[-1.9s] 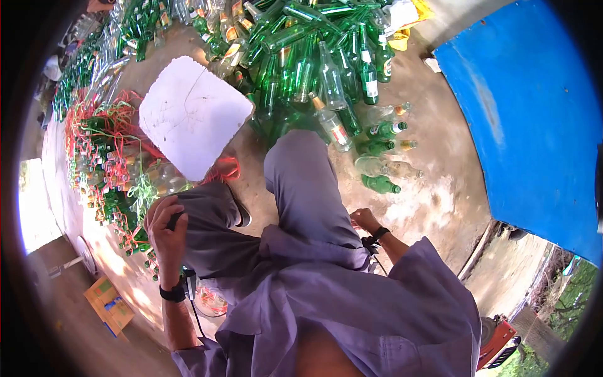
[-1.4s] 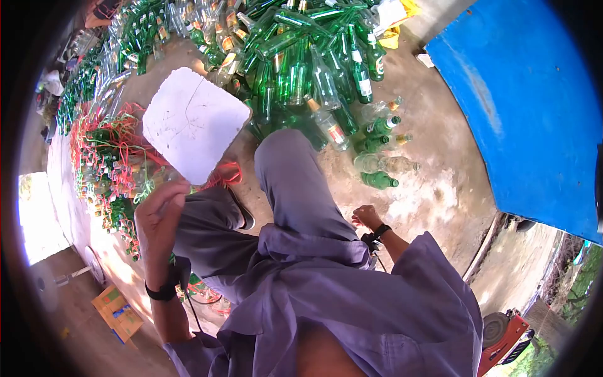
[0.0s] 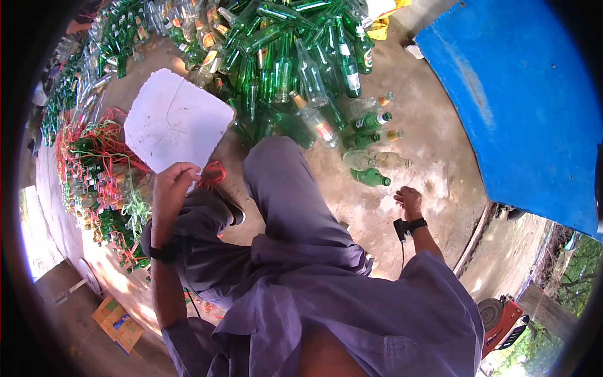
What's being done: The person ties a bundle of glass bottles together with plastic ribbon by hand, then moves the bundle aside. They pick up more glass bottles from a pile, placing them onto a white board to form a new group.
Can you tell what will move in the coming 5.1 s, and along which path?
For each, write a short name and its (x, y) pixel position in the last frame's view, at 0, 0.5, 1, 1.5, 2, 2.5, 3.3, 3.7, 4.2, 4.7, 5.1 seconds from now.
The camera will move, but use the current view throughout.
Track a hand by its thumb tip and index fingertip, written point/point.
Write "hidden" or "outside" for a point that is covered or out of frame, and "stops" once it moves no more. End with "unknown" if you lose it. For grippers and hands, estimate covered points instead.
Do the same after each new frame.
clear glass bottle: (390, 161) (388, 160) (396, 165) (441, 139) (210, 93) (142, 166) (129, 138) stops
left hand: (191, 171)/(196, 169) (193, 177)/(199, 176) (194, 180)/(200, 178) (195, 180)/(201, 180) (177, 173)/(169, 148) (137, 172)/(128, 159) (118, 135)/(113, 134) stops
right hand: (401, 188)/(401, 187) (401, 161)/(403, 162) (410, 163)/(407, 169) (457, 140)/(463, 148) (206, 95)/(230, 85) (130, 177)/(137, 162) (173, 176)/(178, 169) (197, 175)/(205, 171) (211, 147)/(215, 150) (212, 152)/(216, 153) (215, 153)/(218, 155)

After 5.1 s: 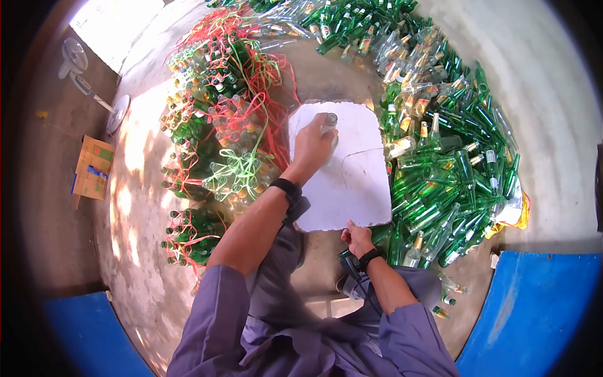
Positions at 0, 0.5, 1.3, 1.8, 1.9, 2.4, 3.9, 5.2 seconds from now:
clear glass bottle: (328, 138) (334, 143) (332, 127) (319, 122) stops
clear bottle with gold neck and red label: (440, 312) (440, 312) (440, 312) (440, 312) (440, 312) (440, 312) (440, 328) (347, 133)
white square board: (339, 166) (339, 165) (337, 150) stops
left hand: (334, 131)/(329, 120) (341, 140)/(338, 127) (340, 126)/(338, 113) (325, 113)/(317, 103) (327, 114)/(318, 105) (322, 122)/(312, 108) (342, 167)/(344, 160) (379, 240)/(380, 237)
right hand: (348, 220)/(348, 224) (348, 219)/(348, 222) (340, 208)/(339, 209) (328, 222)/(324, 224) (326, 223)/(322, 225) (334, 214)/(329, 218) (458, 330)/(456, 333) (355, 110)/(372, 117)

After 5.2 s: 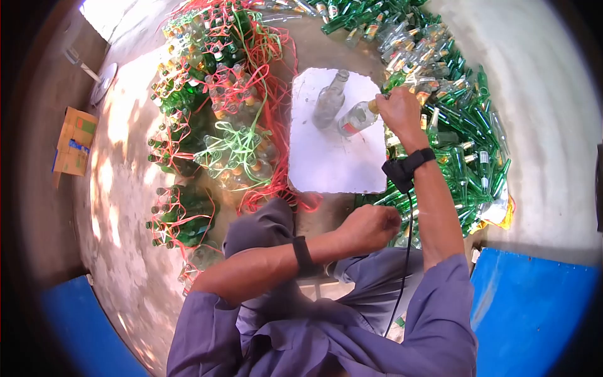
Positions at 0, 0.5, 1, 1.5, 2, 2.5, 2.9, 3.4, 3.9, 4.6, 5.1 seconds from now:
left hand: (394, 229)/(394, 226) (398, 236)/(397, 232) (399, 234)/(399, 231) (399, 239)/(399, 234) (400, 242)/(398, 238) (400, 251)/(397, 248) (395, 268)/(398, 259) (393, 258)/(392, 251) (396, 247)/(394, 243) stops
right hand: (377, 96)/(391, 105) (364, 82)/(379, 91) (363, 82)/(380, 92) (362, 87)/(373, 88) (380, 94)/(388, 90) (447, 217)/(450, 215) (442, 298)/(442, 301) (430, 302)/(427, 308) (449, 284)/(452, 284) (441, 273)/(442, 277) (459, 273)/(461, 278)

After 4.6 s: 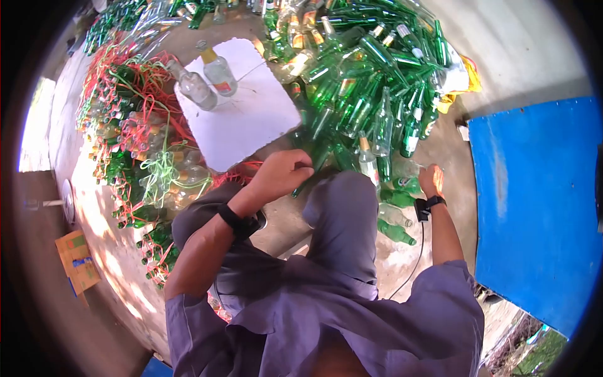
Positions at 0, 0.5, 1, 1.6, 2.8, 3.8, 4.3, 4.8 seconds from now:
clear glass bottle: (407, 170) (408, 166) (305, 126) (214, 114) (197, 104) stops
left hand: (310, 172)/(308, 168) (303, 171)/(301, 167) (282, 157)/(271, 126) (212, 123)/(201, 117) (196, 99)/(185, 97) (183, 105)/(177, 101) (176, 107)/(168, 104) (164, 112)/(162, 109)
right hand: (422, 169)/(426, 172) (430, 159)/(438, 163) (316, 118)/(330, 110) (206, 133)/(215, 119) (351, 144)/(358, 141) (431, 205)/(434, 209) (402, 220)/(408, 223) (403, 212)/(412, 214)

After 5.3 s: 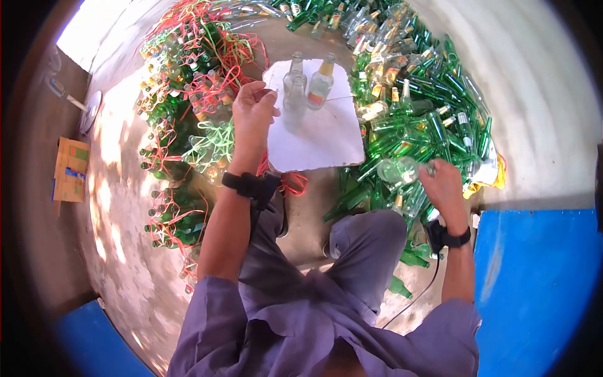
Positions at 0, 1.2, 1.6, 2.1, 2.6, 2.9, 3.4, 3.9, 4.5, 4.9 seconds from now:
clear glass bottle: (401, 171) (315, 105) (317, 106) stops
tall clear glass bottle: (420, 190) (420, 190) (420, 190) (420, 190) (420, 190) (420, 190) (420, 190) (422, 185) (397, 157) (330, 139)
left hand: (272, 92)/(266, 86) (268, 80)/(265, 73) (276, 82)/(272, 76) (286, 87)/(283, 80) (317, 111)/(316, 105) (318, 109)/(317, 107) (331, 113)/(331, 111) (345, 124)/(346, 122) (378, 151)/(370, 130) (325, 115)/(320, 112)
right hand: (422, 170)/(432, 173) (324, 83)/(336, 86) (329, 92)/(340, 89) (411, 174)/(415, 173) (382, 281)/(385, 282) (388, 273)/(391, 275) (408, 200)/(418, 198) (407, 198)/(417, 203) (391, 184)/(404, 161) (350, 170)/(350, 135)

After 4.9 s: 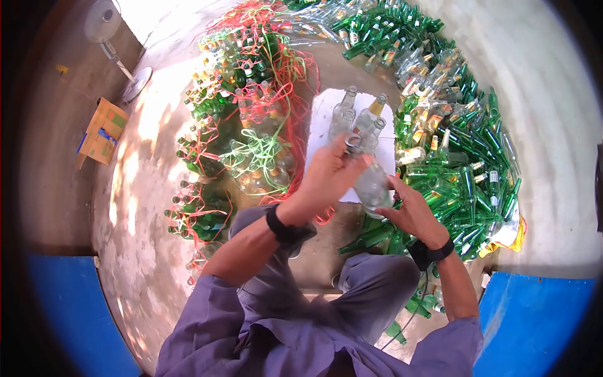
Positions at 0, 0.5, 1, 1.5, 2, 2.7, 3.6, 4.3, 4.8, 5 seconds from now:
clear glass bottle: (344, 111) (344, 111) (344, 111) (344, 111) (344, 111) (347, 115) (357, 118) stops
clear bottle with gold neck and red label: (370, 115) (370, 115) (370, 115) (370, 115) (370, 115) (369, 119) (379, 121) stops
tall clear glass bottle: (368, 180) (308, 114) (322, 110) (322, 107) (319, 112) (322, 111) (334, 112) stops
left hand: (370, 158)/(366, 154) (313, 95)/(302, 91) (328, 95)/(320, 93) (319, 111)/(319, 99) (307, 103)/(311, 109) (309, 106)/(314, 113) (320, 107)/(324, 112) (324, 109)/(331, 123) stops
right hand: (380, 213)/(387, 179) (322, 229)/(321, 206) (322, 227)/(325, 209) (346, 203)/(352, 198) (390, 138)/(382, 147) (384, 125)/(369, 132) (392, 126)/(376, 134) (395, 126)/(380, 133) (396, 128)/(383, 134) (398, 130)/(388, 137)

